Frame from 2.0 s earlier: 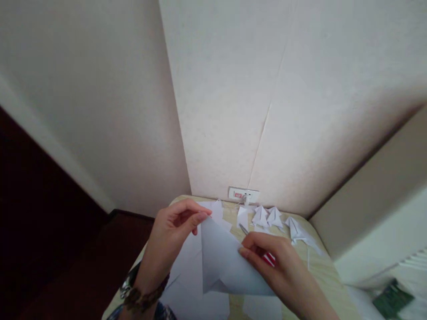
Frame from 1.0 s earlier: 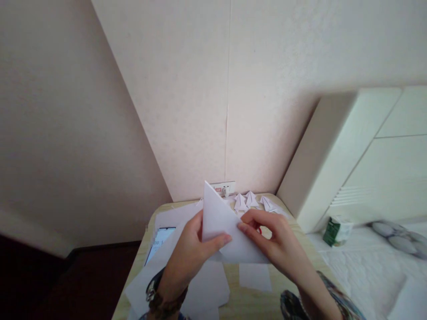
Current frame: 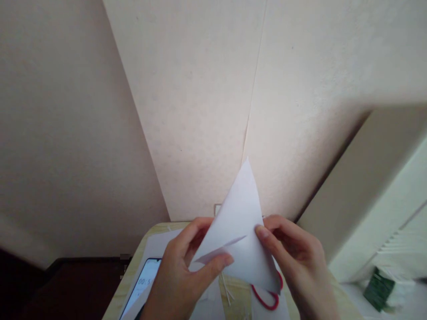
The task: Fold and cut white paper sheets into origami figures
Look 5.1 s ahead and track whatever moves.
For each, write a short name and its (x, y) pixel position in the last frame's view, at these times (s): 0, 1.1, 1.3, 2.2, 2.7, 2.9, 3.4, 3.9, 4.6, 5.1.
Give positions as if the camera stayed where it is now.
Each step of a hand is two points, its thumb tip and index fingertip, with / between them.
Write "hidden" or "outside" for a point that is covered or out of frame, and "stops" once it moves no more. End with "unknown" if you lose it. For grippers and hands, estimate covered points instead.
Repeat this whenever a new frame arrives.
folded white paper triangle: (240, 231) (238, 238) (238, 239) (228, 247) (235, 238) (235, 240) (238, 232) (245, 236) (236, 236) (237, 237)
left hand: (231, 248)/(223, 231) (208, 239)/(209, 236) (210, 239)/(210, 235) (222, 242)/(219, 231) (221, 244)/(215, 230) (222, 245)/(219, 228) (215, 238)/(211, 220) (208, 239)/(213, 232) (220, 242)/(219, 234) (228, 244)/(223, 231)
right hand: (255, 227)/(255, 247) (253, 232)/(250, 249) (254, 231)/(251, 250) (245, 234)/(249, 259) (251, 230)/(257, 261) (251, 231)/(253, 259) (255, 228)/(257, 255) (258, 230)/(260, 256) (252, 233)/(256, 263) (254, 231)/(254, 258)

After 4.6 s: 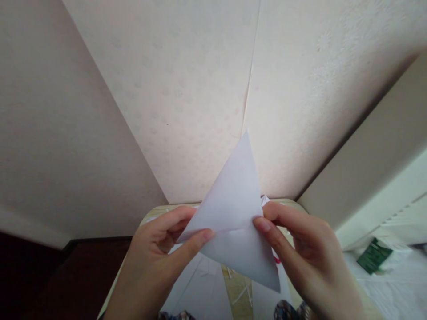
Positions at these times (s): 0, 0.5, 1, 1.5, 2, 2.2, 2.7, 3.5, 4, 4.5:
folded white paper triangle: (235, 220) (235, 222) (233, 228) (228, 228) (243, 223) (246, 219) (245, 222) (242, 228) (246, 227) (243, 238)
left hand: (215, 228)/(215, 218) (225, 230)/(219, 215) (218, 227)/(214, 214) (212, 226)/(210, 212) (216, 226)/(207, 204) (211, 223)/(204, 206) (203, 226)/(196, 209) (200, 228)/(203, 224) (200, 233)/(207, 234) (211, 232)/(216, 243)
right hand: (254, 217)/(259, 250) (256, 214)/(257, 245) (250, 217)/(254, 250) (243, 223)/(241, 244) (257, 217)/(261, 244) (261, 216)/(264, 244) (260, 220)/(268, 249) (257, 228)/(262, 249) (263, 225)/(266, 250) (257, 232)/(264, 257)

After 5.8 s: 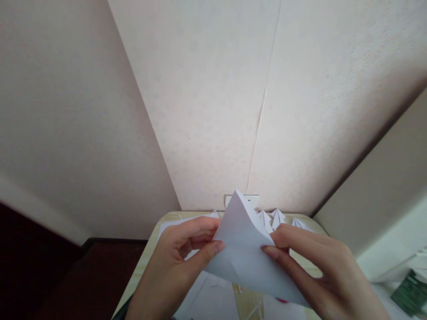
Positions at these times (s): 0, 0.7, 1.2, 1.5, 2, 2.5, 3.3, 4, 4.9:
folded white paper triangle: (244, 251) (241, 248) (242, 253) (238, 254) (235, 258) (233, 261) (228, 264) (232, 243) (243, 226)
left hand: (227, 240)/(235, 229) (230, 233)/(226, 225) (230, 233)/(227, 233) (229, 232)/(222, 240) (220, 227)/(214, 235) (225, 228)/(219, 239) (207, 214)/(204, 220) (209, 216)/(211, 213) (216, 222)/(213, 218)
right hand: (265, 245)/(271, 272) (263, 244)/(273, 275) (262, 245)/(273, 276) (260, 248)/(272, 278) (255, 248)/(276, 282) (256, 250)/(274, 283) (249, 256)/(268, 287) (253, 241)/(265, 267) (260, 227)/(267, 260)

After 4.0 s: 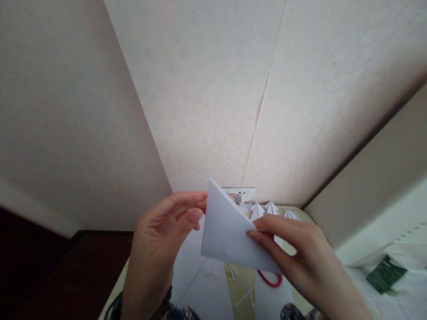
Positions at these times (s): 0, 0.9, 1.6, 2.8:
folded white paper triangle: (228, 233) (240, 216) (233, 235) (229, 238)
left hand: (206, 206)/(208, 203) (213, 212)/(210, 208) (230, 222)/(233, 233) (230, 226)/(233, 241)
right hand: (249, 231)/(260, 256) (257, 217)/(263, 249) (248, 218)/(245, 221) (240, 222)/(238, 230)

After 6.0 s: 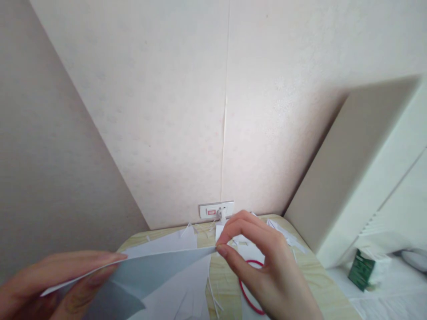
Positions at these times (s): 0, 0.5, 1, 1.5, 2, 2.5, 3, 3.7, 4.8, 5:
folded white paper triangle: (133, 276) (174, 255) (179, 258) (181, 270) (176, 264) (199, 253) (214, 251) (195, 250) (178, 271) (180, 271)
red-handled scissors: (248, 277) (248, 277) (248, 277) (248, 277) (248, 277) (248, 277) (248, 277) (248, 277) (263, 282) (282, 271)
right hand: (222, 242)/(223, 257) (251, 222)/(253, 232) (234, 235)/(233, 241) (244, 230)/(245, 242) (228, 244)/(227, 226) (210, 269)/(220, 281) (238, 237)/(239, 259) (222, 246)/(221, 270) (256, 301)/(254, 295) (266, 289)/(263, 275)

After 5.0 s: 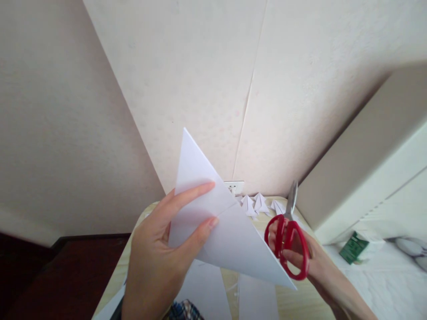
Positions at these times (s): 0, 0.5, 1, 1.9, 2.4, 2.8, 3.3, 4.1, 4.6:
folded white paper triangle: (213, 220) (206, 218) outside hidden hidden hidden hidden hidden hidden
red-handled scissors: (288, 235) (313, 279) outside hidden hidden hidden hidden hidden hidden
left hand: (213, 210)/(209, 188) (206, 210)/(204, 191) outside/(203, 261) unknown

